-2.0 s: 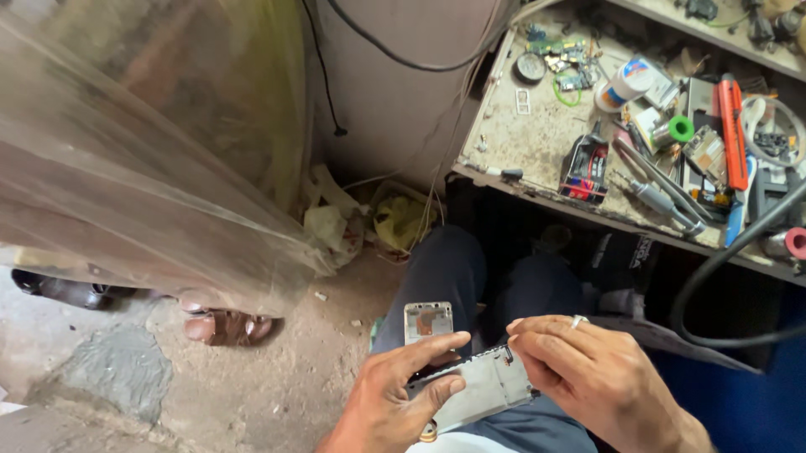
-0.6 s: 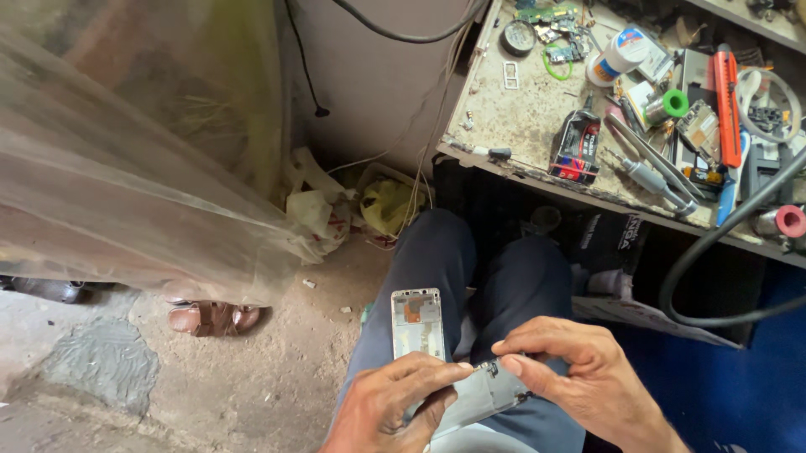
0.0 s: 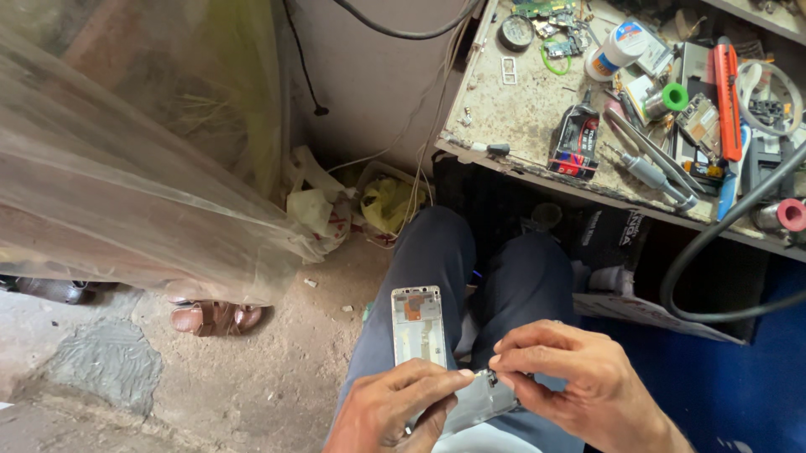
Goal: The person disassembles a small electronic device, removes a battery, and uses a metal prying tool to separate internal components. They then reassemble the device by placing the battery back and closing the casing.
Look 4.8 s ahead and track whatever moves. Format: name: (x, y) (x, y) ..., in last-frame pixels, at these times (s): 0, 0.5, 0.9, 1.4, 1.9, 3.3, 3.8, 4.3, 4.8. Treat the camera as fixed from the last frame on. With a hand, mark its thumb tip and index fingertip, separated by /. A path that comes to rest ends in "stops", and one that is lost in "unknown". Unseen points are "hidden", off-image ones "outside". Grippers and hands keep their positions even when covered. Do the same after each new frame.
black-edged phone display with silver metal back: (466, 405) (467, 407) (465, 412) (432, 393) (366, 360) (343, 374) (351, 374) (352, 374) (368, 363)
left hand: (441, 409)/(467, 377) (441, 408)/(471, 384) (442, 410)/(464, 384) (399, 391)/(405, 359) (340, 361)/(336, 339) (309, 384)/(301, 364) (312, 385)/(304, 368) (315, 386)/(309, 366) (337, 369)/(331, 349)
right hand: (505, 378)/(499, 363) (497, 387)/(493, 369) (495, 390)/(490, 374) (545, 297)/(534, 277) (467, 268)/(465, 262) (487, 258)/(491, 261) (484, 248)/(478, 244) (477, 251)/(470, 247) (496, 258)/(485, 261)

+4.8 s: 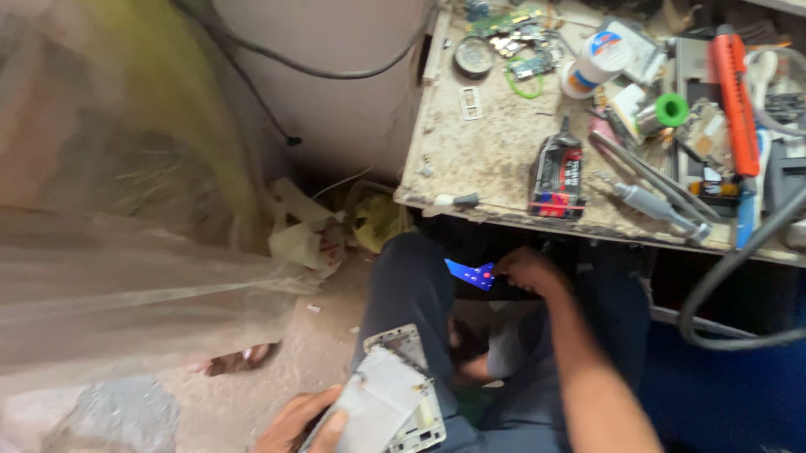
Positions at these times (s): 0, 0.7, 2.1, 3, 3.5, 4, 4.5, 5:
black-edged phone display with silver metal back: (370, 405) (453, 449) (505, 414) (507, 423) (510, 421) (514, 419) (517, 420) (510, 415)
left hand: (338, 416)/(331, 393) outside/(452, 445) (476, 396)/(480, 387) (470, 392)/(473, 396) (472, 398)/(471, 392) (473, 408)/(478, 389) stops
right hand: (501, 267)/(490, 270) (487, 415)/(483, 421) (516, 390)/(492, 371) (517, 400)/(494, 378) (518, 395)/(496, 373) (523, 393)/(500, 368) (524, 394)/(502, 369) (498, 394)/(494, 364)

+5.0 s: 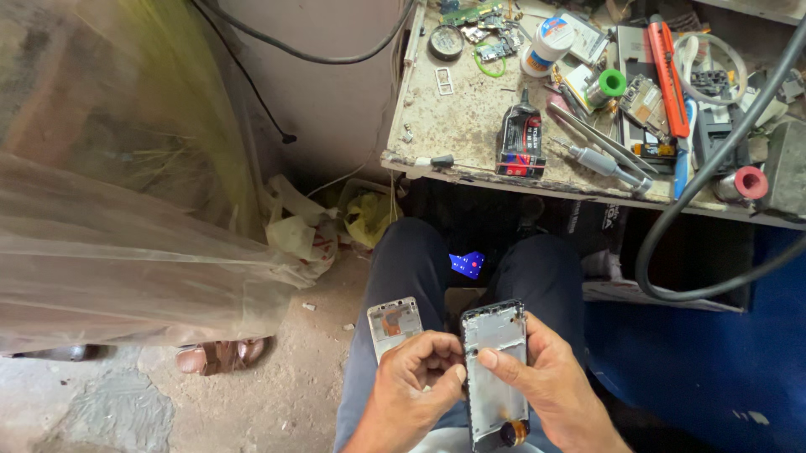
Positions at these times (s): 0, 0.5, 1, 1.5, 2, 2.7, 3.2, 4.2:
black-edged phone display with silver metal back: (496, 375) (494, 370) (491, 370) (490, 373) (490, 379) (474, 367) (468, 359) (469, 390)
metal tweezers: (597, 138) (597, 138) (597, 138) (597, 138) (597, 138) (597, 138) (611, 144) (524, 347)
left hand: (463, 371)/(464, 355) (461, 357)/(460, 350) (461, 351)/(462, 349) (460, 348)/(464, 348) (459, 347)/(465, 346) (453, 364)/(448, 326) (443, 357)/(441, 314) (450, 379)/(446, 337)
right hand: (484, 355)/(481, 331) (479, 354)/(480, 334) (483, 352)/(479, 332) (476, 348)/(476, 328) (474, 346)/(473, 328) (482, 347)/(475, 319) (620, 159)/(633, 142) (494, 362)/(497, 342)

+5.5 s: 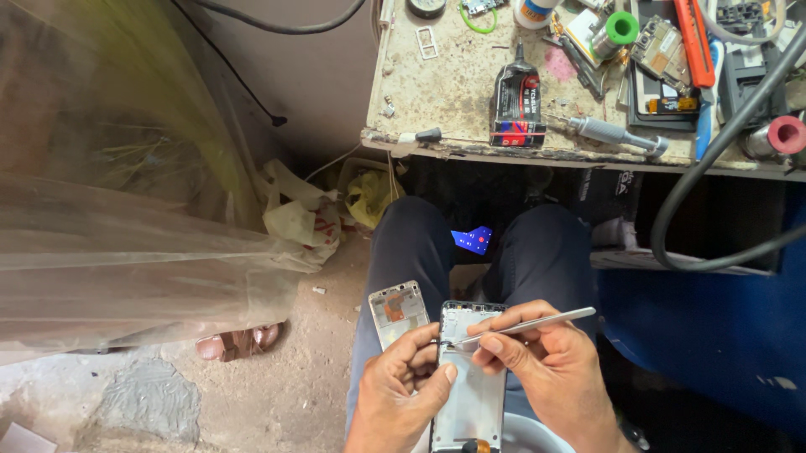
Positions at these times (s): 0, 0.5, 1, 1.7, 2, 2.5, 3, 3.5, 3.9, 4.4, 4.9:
metal tweezers: (523, 327) (523, 330) (522, 331) (525, 342) stops
right hand: (495, 338)/(492, 327) (493, 342)/(490, 332) (493, 345)/(490, 332) (497, 356)/(497, 344) (493, 358)/(492, 346) (495, 355)/(493, 345) (496, 355)/(495, 347) (497, 360)/(497, 350) (499, 357)/(500, 348) (496, 357)/(496, 346) (494, 356)/(493, 347)

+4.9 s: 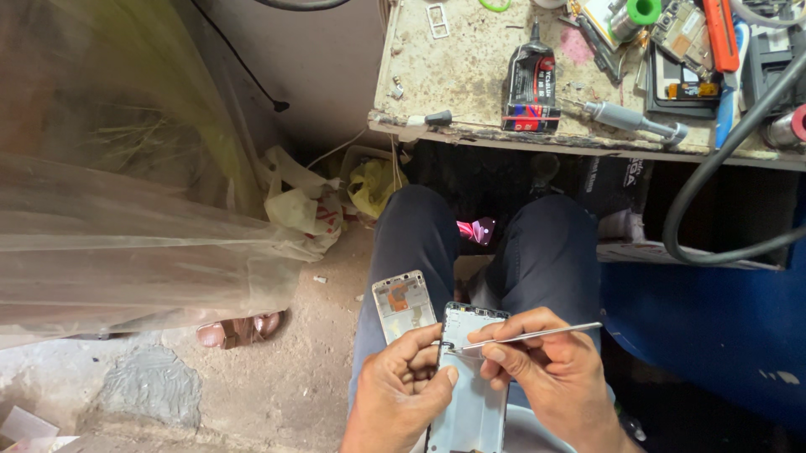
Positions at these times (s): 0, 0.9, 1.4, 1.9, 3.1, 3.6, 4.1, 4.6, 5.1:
black-edged phone display with silver metal back: (471, 385) (466, 384) (473, 370) (485, 369) (484, 374) (478, 378) (480, 375) (483, 330) (574, 317)
white phone frame with copper patch: (407, 315) (407, 315) (407, 315) (407, 315) (407, 315) (407, 315) (407, 315) (407, 315) (416, 337)
metal tweezers: (526, 336) (572, 324) (544, 301) (529, 302) (538, 306) (538, 310) (540, 307) (555, 283) (628, 299)
left hand: (451, 374)/(444, 327) (448, 370)/(444, 326) (452, 355)/(447, 313) (449, 341)/(466, 338) (447, 343)/(446, 349) (431, 345)/(437, 351) (428, 343)/(437, 350) (457, 341)/(457, 322) (398, 313)/(372, 285)
right hand: (498, 349)/(497, 339) (536, 334)/(538, 321) (516, 316)/(513, 305) (504, 316)/(493, 306) (502, 325)/(495, 308) (498, 331)/(493, 318) (500, 329)/(495, 316) (519, 306)/(511, 287) (601, 312)/(589, 298)

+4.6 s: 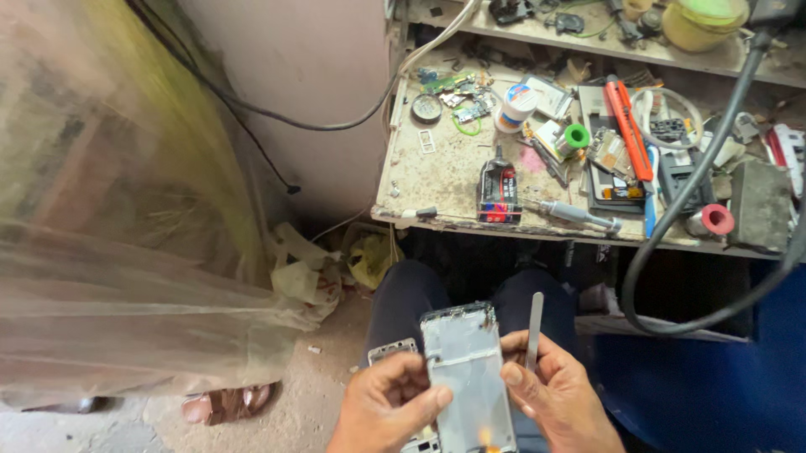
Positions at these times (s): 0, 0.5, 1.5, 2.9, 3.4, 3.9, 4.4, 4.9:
black-edged phone display with silver metal back: (469, 383) (550, 375) (530, 374) stops
white phone frame with copper patch: (401, 377) (409, 395) (450, 439) (449, 432) (449, 431) (448, 432) (447, 433) (408, 423)
metal tweezers: (533, 342) (603, 361) (612, 377) (499, 409) (499, 409) (488, 402) (486, 382) (516, 382)
left hand: (446, 394)/(447, 377) (393, 371)/(370, 343) (422, 419)/(418, 384) (431, 430)/(420, 396) (432, 428)/(415, 396) (432, 432)/(413, 394) (429, 432)/(415, 395) (395, 388)/(399, 368)
right hand: (502, 364)/(495, 346) (579, 373)/(569, 360) (604, 366)/(570, 378) (458, 405)/(465, 391) (457, 411)/(468, 396) (453, 408)/(458, 390) (461, 388)/(456, 382) (488, 385)/(485, 380)

